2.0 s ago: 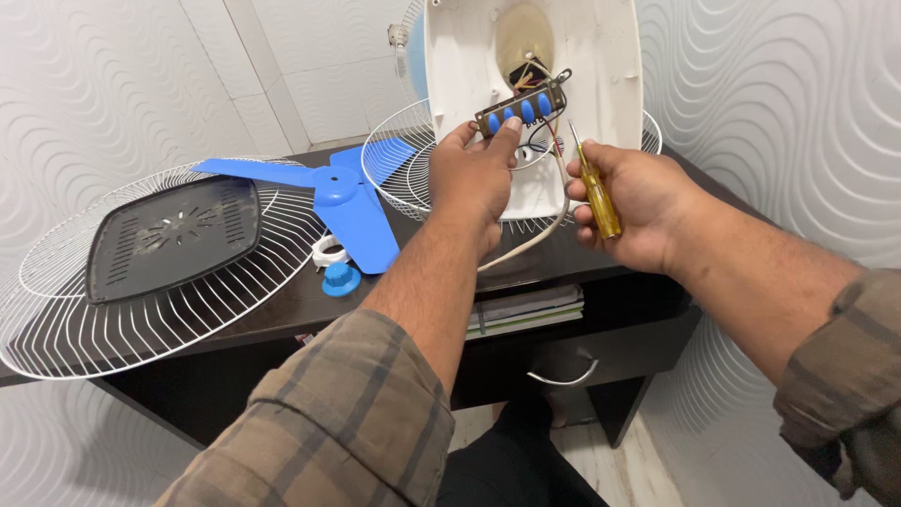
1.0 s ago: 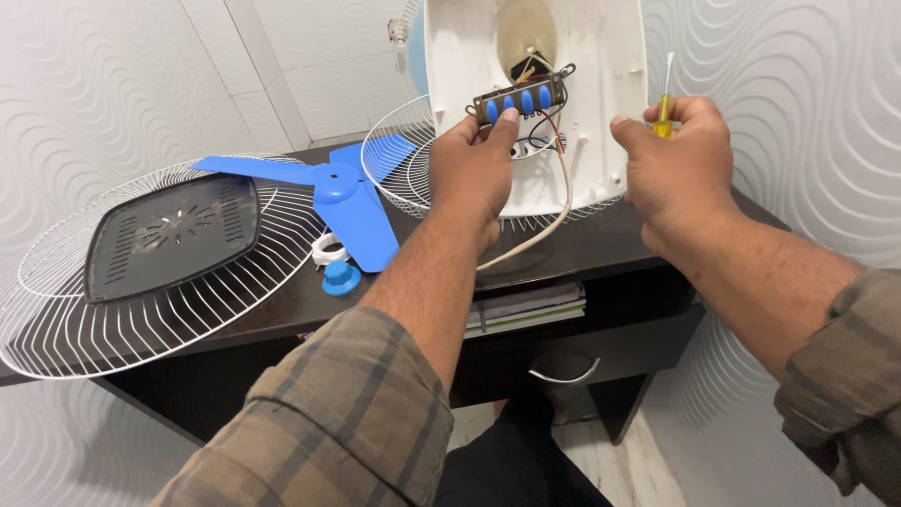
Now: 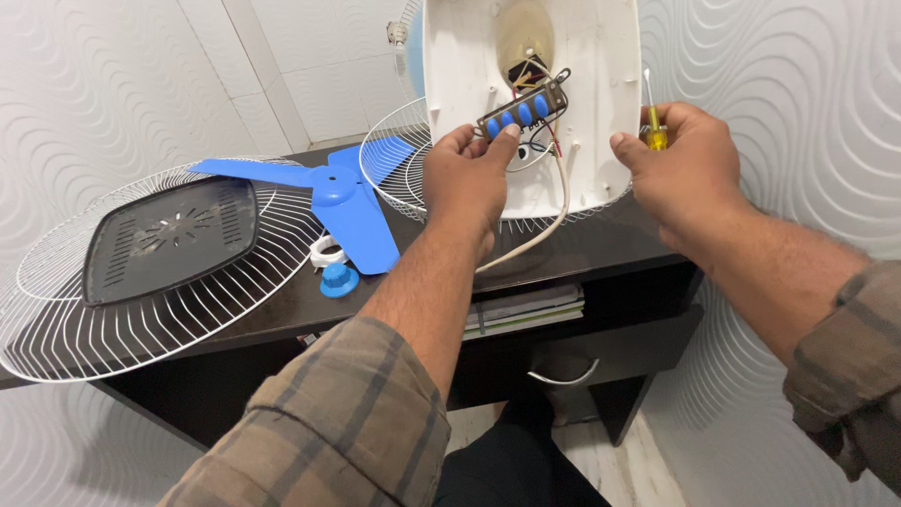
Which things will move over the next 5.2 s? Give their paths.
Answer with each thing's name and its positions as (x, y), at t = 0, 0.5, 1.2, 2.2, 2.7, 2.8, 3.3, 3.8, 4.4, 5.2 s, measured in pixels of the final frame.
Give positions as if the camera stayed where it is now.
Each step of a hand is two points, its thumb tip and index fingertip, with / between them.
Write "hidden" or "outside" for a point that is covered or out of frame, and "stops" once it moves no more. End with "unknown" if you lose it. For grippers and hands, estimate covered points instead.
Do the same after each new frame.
yellow-handled screwdriver: (655, 130) (654, 133) (683, 117) (584, 153) (585, 145) (584, 144) (597, 128) (603, 122) (589, 129) (593, 117)
left hand: (515, 132)/(473, 130) (518, 135)/(476, 120) (510, 119)/(482, 108) (506, 125)/(485, 113) (507, 124)/(486, 115) (506, 124)/(485, 113) (505, 122)/(486, 108) stops
right hand: (616, 137)/(629, 126) (615, 139)/(626, 128) (627, 123)/(678, 103) (575, 112)/(562, 129) (576, 100)/(563, 120) (574, 102)/(561, 122) (584, 86)/(564, 110) (575, 88)/(575, 109) (593, 103)/(571, 114) (559, 91)/(586, 99)

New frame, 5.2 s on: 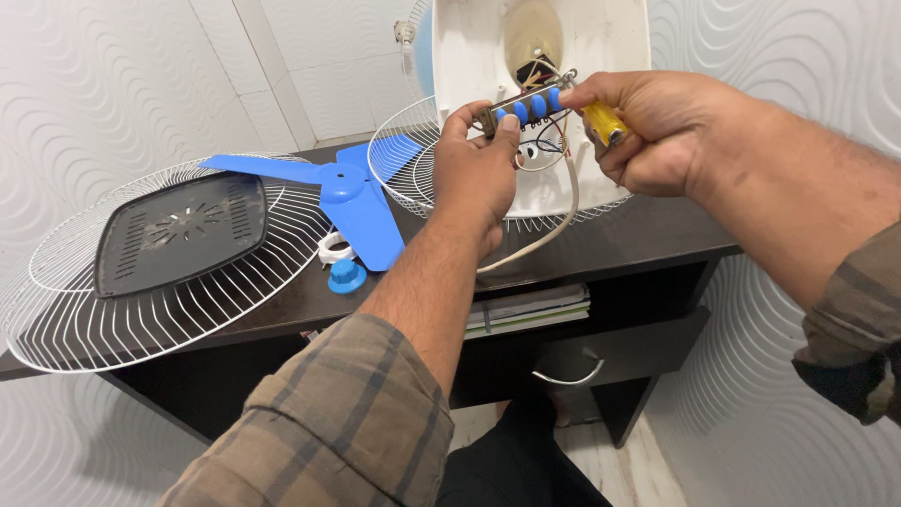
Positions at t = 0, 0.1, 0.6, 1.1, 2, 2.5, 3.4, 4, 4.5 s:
switch assembly with blue buttons: (528, 106) (527, 105) (530, 104) (530, 104) (530, 106) (531, 107) (532, 117) (510, 128) (495, 158)
yellow-handled screwdriver: (598, 117) (591, 126) (586, 124) (590, 128) (611, 121) (600, 135) (578, 171) (592, 175) (575, 204)
white power cord with coloured wires: (574, 186) (574, 186) (574, 186) (574, 186) (574, 186) (574, 186) (574, 186) (574, 186) (563, 170)
left hand: (517, 123)/(493, 107) (516, 122)/(493, 106) (518, 122)/(492, 105) (520, 122)/(495, 105) (518, 123)/(494, 108) (518, 123)/(497, 110) (521, 133)/(498, 121) (498, 144)/(477, 136) (483, 184)/(462, 171)
right hand: (564, 91)/(591, 99) (566, 101)/(580, 110) (587, 92)/(568, 110) (583, 97)/(586, 108) (612, 86)/(578, 110) (569, 98)/(587, 109) (579, 138)/(565, 150) (601, 139)/(581, 145) (557, 226)/(561, 192)

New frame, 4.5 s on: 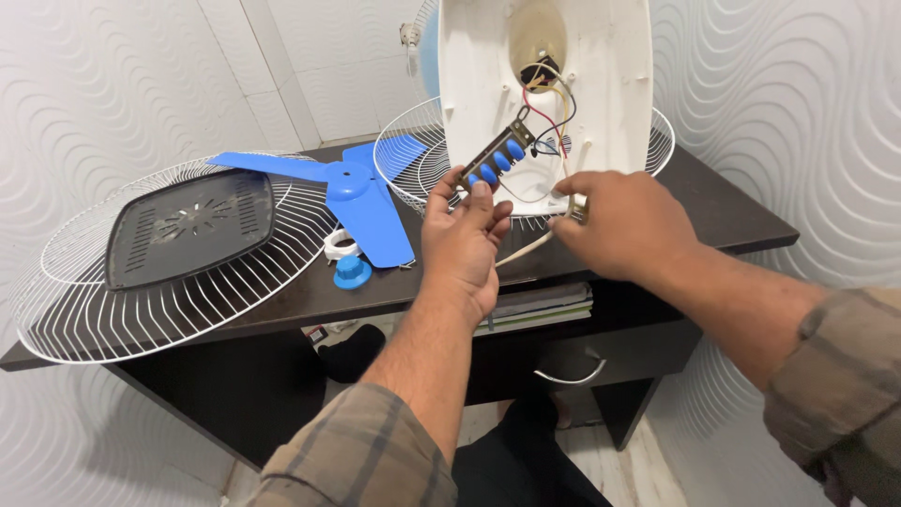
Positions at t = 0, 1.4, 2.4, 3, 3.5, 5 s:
switch assembly with blue buttons: (497, 158) (511, 167) (486, 195) (477, 186) (461, 162) (520, 142)
yellow-handled screwdriver: (577, 206) (628, 208) (672, 233) (673, 237) (674, 175) (654, 158)
white power cord with coloured wires: (566, 172) (600, 197) (585, 199) (585, 199) (585, 199) (623, 209)
left hand: (485, 184)/(464, 170) (499, 201)/(479, 177) (469, 207)/(458, 199) (457, 200)/(452, 190) (441, 183)/(450, 179) (510, 160)/(506, 140)
right hand: (558, 228)/(563, 193) (605, 206)/(622, 199) (645, 188)/(647, 202) (652, 192)/(652, 204) (621, 161)/(627, 166) (604, 160)/(616, 171)

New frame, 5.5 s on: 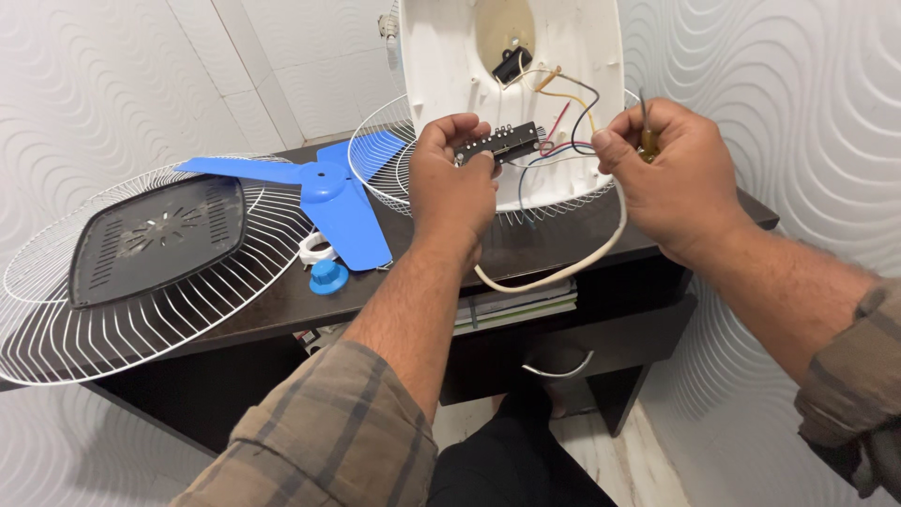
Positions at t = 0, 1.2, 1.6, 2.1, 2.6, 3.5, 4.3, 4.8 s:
switch assembly with blue buttons: (500, 144) (516, 136) (519, 129) (565, 107) (537, 142) (530, 155) (524, 156) (531, 148)
yellow-handled screwdriver: (648, 138) (599, 137) (664, 70) (707, 97) (726, 92) (703, 163) (637, 153) (616, 144)
white power cord with coloured wires: (621, 197) (602, 206) (651, 165) (725, 88) (670, 165) (619, 218) (588, 242) (588, 242)
left hand: (490, 160)/(478, 123) (509, 145)/(502, 106) (504, 142)/(490, 118) (538, 116)/(531, 93) (523, 164)/(506, 118) (518, 175)/(498, 119) (516, 175)/(480, 124) (513, 170)/(471, 118)
right hand: (599, 137)/(606, 146) (548, 152)/(545, 155) (611, 62)/(611, 64) outside (674, 68)/(672, 82) (655, 143)/(657, 154) (585, 147)/(592, 146) (570, 148)/(582, 153)

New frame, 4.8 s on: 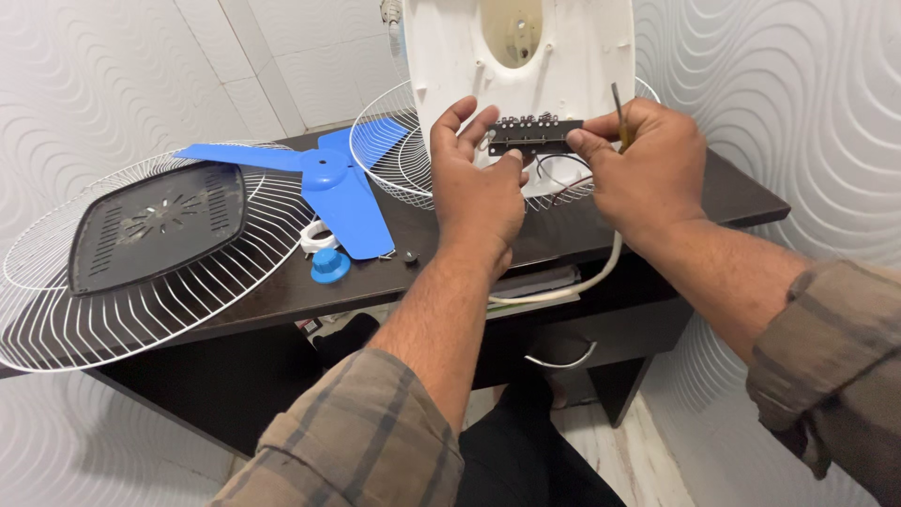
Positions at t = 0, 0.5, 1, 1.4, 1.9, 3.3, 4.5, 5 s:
switch assembly with blue buttons: (535, 135) (527, 133) (521, 127) (526, 127) stops
yellow-handled screwdriver: (624, 131) (607, 129) (599, 132) (643, 133) (636, 147) (632, 153) (596, 142) (586, 143)
white power cord with coloured wires: (617, 242) (617, 242) (617, 242) (617, 242) (617, 242) (617, 242) (579, 233) (574, 237)
left hand: (516, 158)/(474, 104) (498, 145)/(481, 129) (506, 137)/(477, 134) (510, 136)/(476, 135) (512, 135)/(503, 116) (513, 155)/(500, 114) (508, 150)/(472, 111) (509, 150)/(504, 147)
right hand: (575, 135)/(588, 140) (564, 133)/(585, 137) (560, 135)/(579, 137) (595, 123)/(621, 129) (582, 148)/(589, 154) (581, 156)/(591, 158) (541, 149)/(545, 143) (533, 152)/(541, 150)

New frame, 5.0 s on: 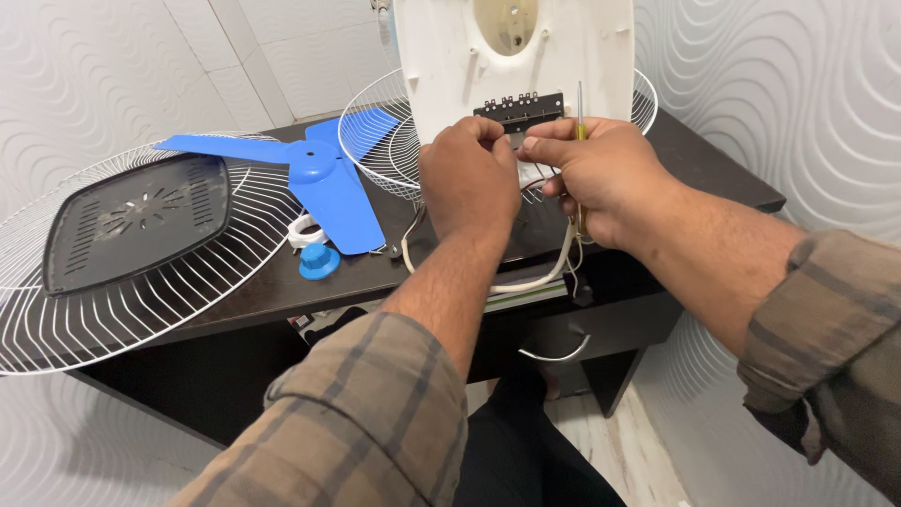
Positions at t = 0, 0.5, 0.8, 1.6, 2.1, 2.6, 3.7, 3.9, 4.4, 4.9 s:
yellow-handled screwdriver: (581, 137) (578, 139) (575, 136) (557, 145) (539, 124) (550, 127) (552, 135) stops
left hand: (503, 144)/(498, 142) (531, 167)/(516, 144) (533, 165)/(521, 150) (515, 152)/(507, 153) (513, 155)/(505, 155) (475, 147)/(465, 150) (475, 142)/(468, 143) (476, 137)/(469, 128) (478, 140)/(471, 139) (482, 139)/(471, 140)
right hand: (527, 146)/(536, 144) (529, 150)/(535, 150) (536, 151)/(528, 152) (537, 147)/(537, 132) (527, 140)/(520, 101) (545, 144)/(528, 104) (551, 158)/(526, 109) (551, 166)/(525, 109) stops

